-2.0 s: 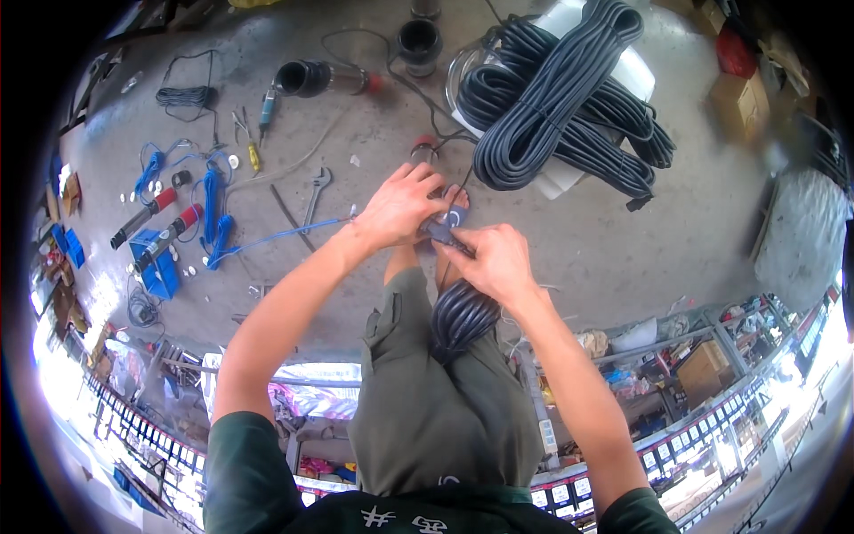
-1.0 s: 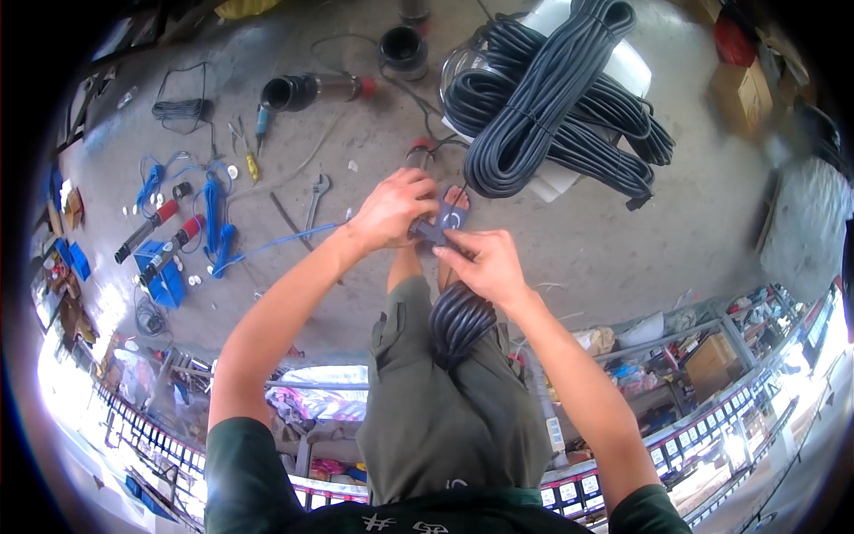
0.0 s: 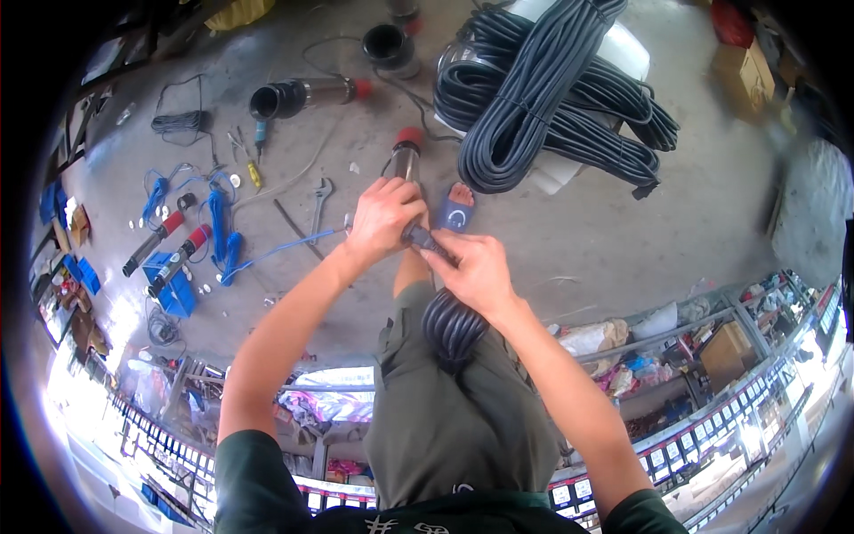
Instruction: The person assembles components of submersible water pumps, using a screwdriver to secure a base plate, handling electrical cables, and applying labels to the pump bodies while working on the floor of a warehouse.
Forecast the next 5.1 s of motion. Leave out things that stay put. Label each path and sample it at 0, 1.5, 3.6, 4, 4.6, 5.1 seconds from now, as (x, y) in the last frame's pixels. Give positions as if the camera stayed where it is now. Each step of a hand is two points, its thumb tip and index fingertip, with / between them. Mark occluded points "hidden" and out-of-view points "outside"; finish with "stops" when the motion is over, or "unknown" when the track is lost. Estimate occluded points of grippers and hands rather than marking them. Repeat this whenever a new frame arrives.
black test connector with blue wire: (408, 231) (375, 175) (306, 99) (303, 99) (303, 99) (301, 109)
coiled black power cable: (454, 324) (468, 351) (431, 333) stops
coiled black power cable: (536, 93) (536, 93) (394, 144) (375, 116) (379, 130) (362, 127)
left hand: (416, 226)/(418, 216) (391, 158)/(385, 163) (325, 89)/(311, 88) (320, 86)/(306, 87) (319, 80)/(305, 85) (311, 93)/(303, 88)
right hand: (431, 255)/(432, 239) (464, 284)/(464, 279) (382, 121)/(389, 130) (359, 93)/(387, 100) (346, 83)/(370, 110) (319, 94)/(351, 117)

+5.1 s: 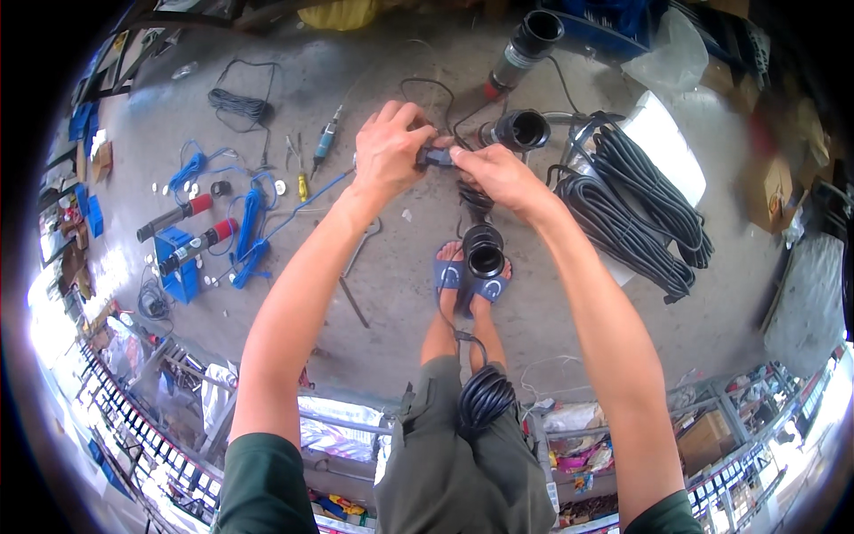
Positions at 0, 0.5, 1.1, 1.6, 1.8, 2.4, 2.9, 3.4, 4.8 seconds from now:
black test connector with blue wire: (420, 158) (417, 160) (415, 160) (429, 164) (425, 161) (433, 160) (437, 166) (443, 166) (413, 144)
coiled black power cable: (475, 198) (452, 196) (451, 196) (456, 195) (460, 197) (467, 197) (472, 204) (474, 204) (491, 179)
left hand: (435, 145)/(429, 137) (421, 153)/(423, 141) (420, 153)/(421, 142) (434, 157)/(434, 148) (444, 150)/(432, 144) (437, 156)/(441, 147) (443, 158)/(444, 152) (452, 157)/(449, 152) (435, 134)/(420, 137)
right hand: (452, 153)/(469, 186) (442, 160)/(463, 190) (443, 163)/(465, 193) (447, 166)/(467, 194) (445, 167)/(464, 193) (454, 165)/(473, 191) (462, 170)/(477, 190) (466, 170)/(486, 193) (485, 176)/(506, 208)

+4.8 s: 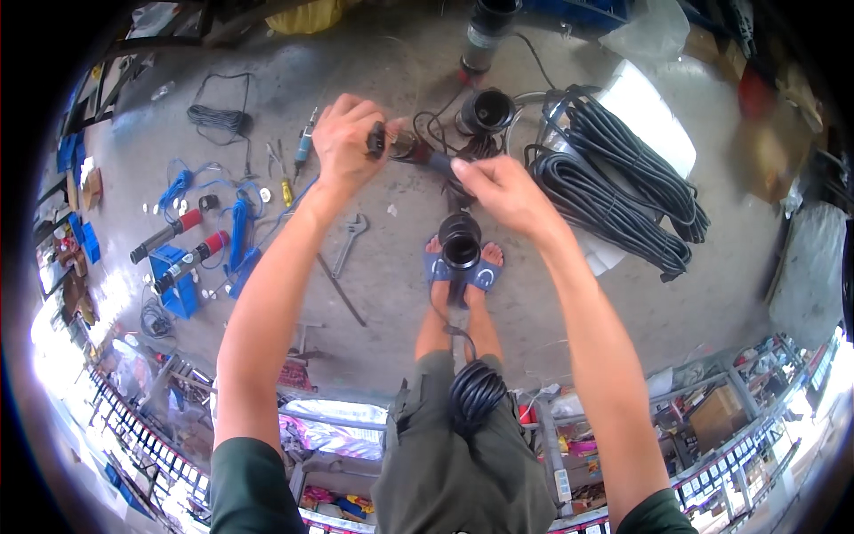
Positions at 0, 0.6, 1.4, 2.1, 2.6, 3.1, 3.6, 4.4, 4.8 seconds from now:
black test connector with blue wire: (376, 139) (371, 147) (362, 148) (387, 183) (306, 203) (371, 208) (336, 301) (400, 435) (506, 389)
coiled black power cable: (476, 394) (476, 394) (476, 394) (469, 298) (468, 273) stops
coiled black power cable: (470, 167) (421, 182) (337, 339) (396, 220) stops
coiled black power cable: (640, 160) (640, 160) (640, 160) (640, 160) (640, 160) (630, 167) (766, 174) hidden (683, 202)
left hand: (399, 126)/(383, 131) (388, 135)/(395, 125) (377, 146)/(386, 133) (396, 176)/(408, 161) (320, 170)/(320, 163) (380, 179)/(370, 179) (335, 275)/(332, 272) (444, 421)/(420, 421) (539, 380)/(528, 377)
right hand: (451, 164)/(478, 195) (325, 252)/(352, 273) (257, 473)/(277, 474) (503, 342)/(534, 322) (677, 179)/(647, 187) (650, 150)/(632, 161) (763, 179)/(732, 186) (830, 212)/(796, 190) (686, 176)/(676, 178)

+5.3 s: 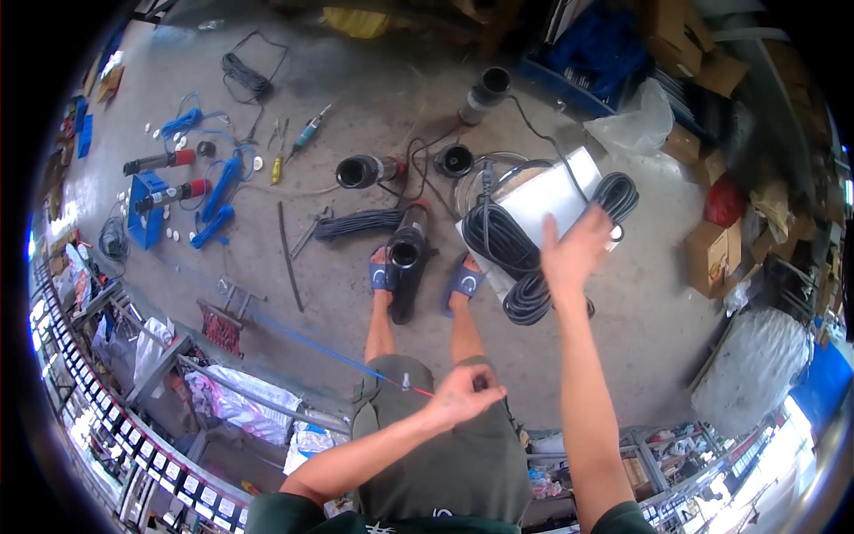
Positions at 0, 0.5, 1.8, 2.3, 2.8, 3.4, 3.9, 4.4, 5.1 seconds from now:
black test connector with blue wire: (479, 383) (412, 288) (437, 355) (446, 361) (440, 366) (440, 349) (436, 350) (473, 366) (502, 353)
coiled black power cable: (574, 247) (574, 247) (555, 275) (552, 280) (547, 284) (541, 284) (541, 282) (568, 251) (568, 251)
left hand: (505, 385)/(492, 392) (417, 245)/(434, 275) (457, 360)/(454, 362) (467, 366)/(462, 371) (460, 356)/(463, 364) (461, 349)/(462, 358) (456, 347)/(461, 353) (488, 358)/(482, 359) (519, 353)/(516, 361)
right hand: (543, 222)/(590, 205) (463, 245)/(458, 241) (484, 90)/(490, 66) (489, 87)/(495, 65) (486, 87)/(493, 61) (489, 79)/(515, 69) (496, 83)/(523, 71) (625, 242)/(628, 236) (525, 343)/(526, 347)

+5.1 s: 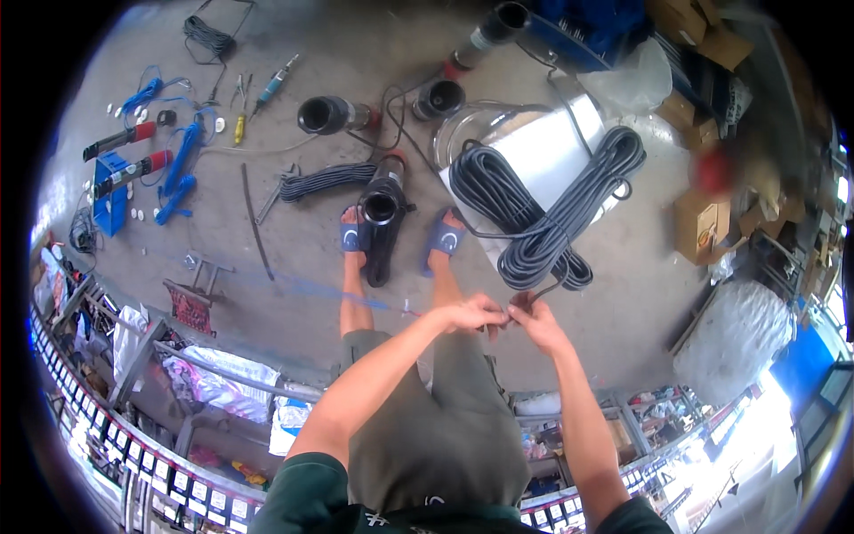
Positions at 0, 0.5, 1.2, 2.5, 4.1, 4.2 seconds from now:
black test connector with blue wire: (491, 318) (496, 321) (490, 295) (488, 291) (259, 457) (263, 454)
left hand: (510, 318)/(506, 325) (508, 326)/(503, 325) (494, 303)/(488, 298) (505, 301)/(499, 291) (264, 454)/(261, 452) (271, 450)/(263, 450)
right hand: (516, 306)/(517, 311) (426, 108)/(432, 72) (427, 104)/(427, 76) (416, 85)/(437, 65) (461, 126)/(462, 85) (476, 183)/(495, 140)

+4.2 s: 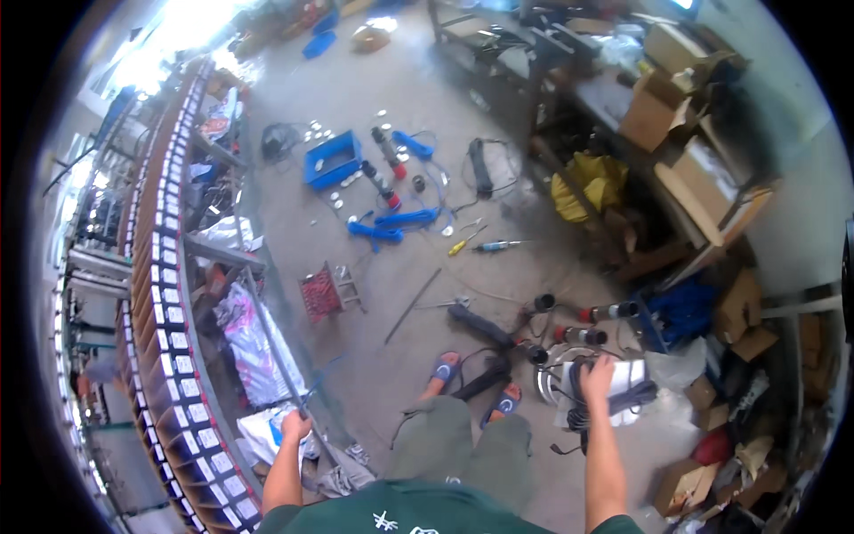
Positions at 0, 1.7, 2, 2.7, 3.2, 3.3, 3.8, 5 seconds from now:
left hand: (314, 420)/(301, 415) (572, 441)/(562, 439) (643, 425)/(634, 424) (642, 452)/(632, 451) (703, 268)/(694, 266) (717, 225)/(709, 221) (743, 193)/(736, 190) (743, 394)/(737, 387)

